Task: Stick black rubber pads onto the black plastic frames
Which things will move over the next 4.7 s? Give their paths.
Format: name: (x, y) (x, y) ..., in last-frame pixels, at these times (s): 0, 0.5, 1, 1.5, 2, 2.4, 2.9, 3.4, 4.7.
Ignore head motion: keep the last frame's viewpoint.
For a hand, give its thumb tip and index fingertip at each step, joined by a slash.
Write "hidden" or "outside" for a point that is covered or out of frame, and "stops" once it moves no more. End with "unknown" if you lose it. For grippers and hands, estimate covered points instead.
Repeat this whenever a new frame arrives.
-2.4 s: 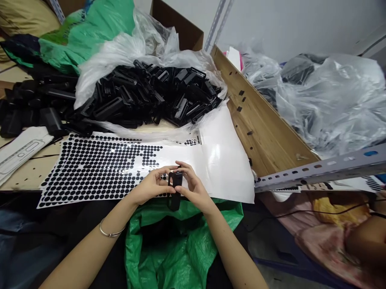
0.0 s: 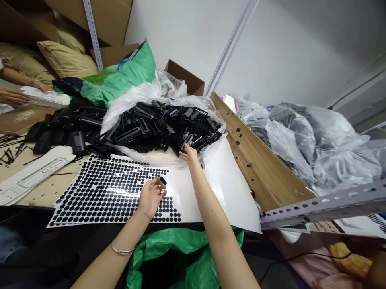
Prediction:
black plastic frame: hidden (189, 155) (209, 149) (182, 166) (164, 177) (169, 183) (169, 183) (174, 189) (173, 187)
left hand: (157, 178)/(158, 177) (164, 177)/(167, 175) (165, 177)/(167, 176) (171, 177)/(174, 173) (167, 180)/(165, 174) (169, 182)/(170, 177) (170, 182)/(169, 179) (175, 188)/(174, 182) (174, 187)/(173, 182)
right hand: (182, 143)/(184, 143) (190, 160)/(193, 161) (206, 161)/(210, 160) (181, 178)/(183, 177) (172, 194)/(170, 194) (172, 199)/(171, 202) (173, 198)/(172, 200) (179, 190)/(180, 192) (178, 189)/(179, 192)

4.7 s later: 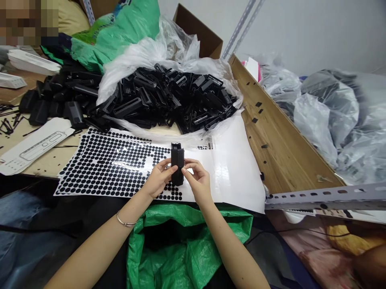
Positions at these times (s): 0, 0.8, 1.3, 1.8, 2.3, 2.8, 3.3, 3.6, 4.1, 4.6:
black plastic frame: (177, 166) (186, 186) (183, 175) (178, 166) (173, 164) stops
small black rubber pad: hidden (197, 171) (197, 169) (183, 170) (180, 170) (179, 171) hidden hidden hidden hidden
left hand: (179, 166)/(177, 161) (184, 187)/(186, 184) (183, 172)/(184, 170) (177, 164)/(176, 161) (173, 161)/(172, 159) (173, 162)/(171, 161) (176, 164)/(173, 162) (176, 165)/(173, 163) (175, 164)/(173, 162) (175, 162)/(174, 160)
right hand: (183, 168)/(184, 171) (198, 163)/(196, 165) (200, 166)/(200, 171) (184, 174)/(185, 179) (182, 173)/(183, 178) (181, 174)/(182, 178) (180, 175)/(182, 179) (181, 175)/(182, 179) (185, 173)/(184, 178) (186, 173)/(185, 177)

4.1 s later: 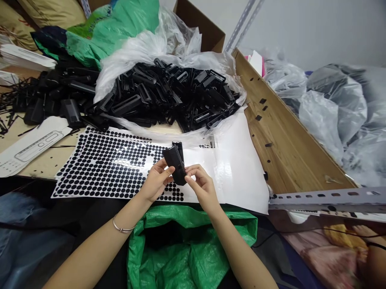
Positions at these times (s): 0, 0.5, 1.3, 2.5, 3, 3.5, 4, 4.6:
right hand: (187, 175)/(186, 179) (188, 175)/(187, 178) (186, 176)/(187, 180) (185, 176)/(189, 184) (185, 177)/(188, 183) (186, 189)/(200, 169) (184, 177)/(183, 166) (181, 183)/(183, 165)

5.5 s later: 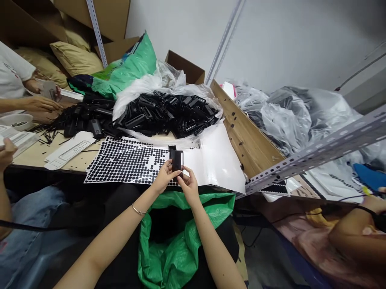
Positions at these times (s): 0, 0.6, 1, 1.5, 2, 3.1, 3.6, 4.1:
black plastic frame: (177, 165) (171, 229) hidden hidden hidden hidden hidden hidden
black plastic frame: (172, 151) (172, 151) (172, 151) (173, 155) (173, 170) (160, 161) (173, 160) hidden
blank white backing sheet: (222, 161) (222, 161) (222, 161) (222, 161) (222, 161) (225, 163) (257, 159) (186, 186)
left hand: (182, 170)/(178, 161) (171, 169)/(174, 175) (168, 165)/(168, 168) (163, 156)/(164, 160) (174, 167)/(175, 164) (164, 155)/(159, 150) (181, 166)/(170, 153) (191, 217)/(191, 197)
right hand: (177, 176)/(181, 167) (178, 242)/(181, 241) (182, 224)/(177, 209) (172, 163)/(168, 160) (178, 150)/(178, 151) (213, 188)/(207, 160) (282, 170)/(285, 163) (208, 222)/(208, 207)

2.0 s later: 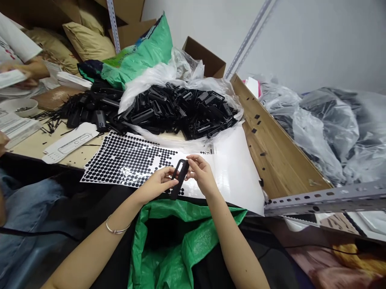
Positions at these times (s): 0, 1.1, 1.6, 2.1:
black plastic frame: (179, 178) (165, 165) (179, 164) hidden
blank white backing sheet: (238, 173) (240, 175) (287, 180) (192, 203)
left hand: (180, 179)/(182, 174) (170, 161)/(165, 153) (188, 176)/(178, 157) (196, 251)/(197, 217)
right hand: (188, 159)/(187, 159) (223, 205)/(219, 170) (339, 211)/(339, 199) (218, 262)/(219, 238)

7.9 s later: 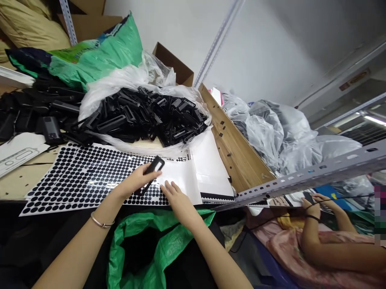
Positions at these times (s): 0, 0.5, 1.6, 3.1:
black plastic frame: (150, 175) (157, 172) (169, 194) (205, 182)
sheet of round black pads: (112, 178) (114, 179) (115, 189) (115, 189)
left hand: (161, 171)/(155, 174) (154, 180)/(156, 168) (160, 200)/(173, 183) (197, 187)/(206, 182)
right hand: (170, 206)/(160, 186) (196, 181)/(194, 171) (212, 201)/(206, 200) (231, 185)/(226, 184)

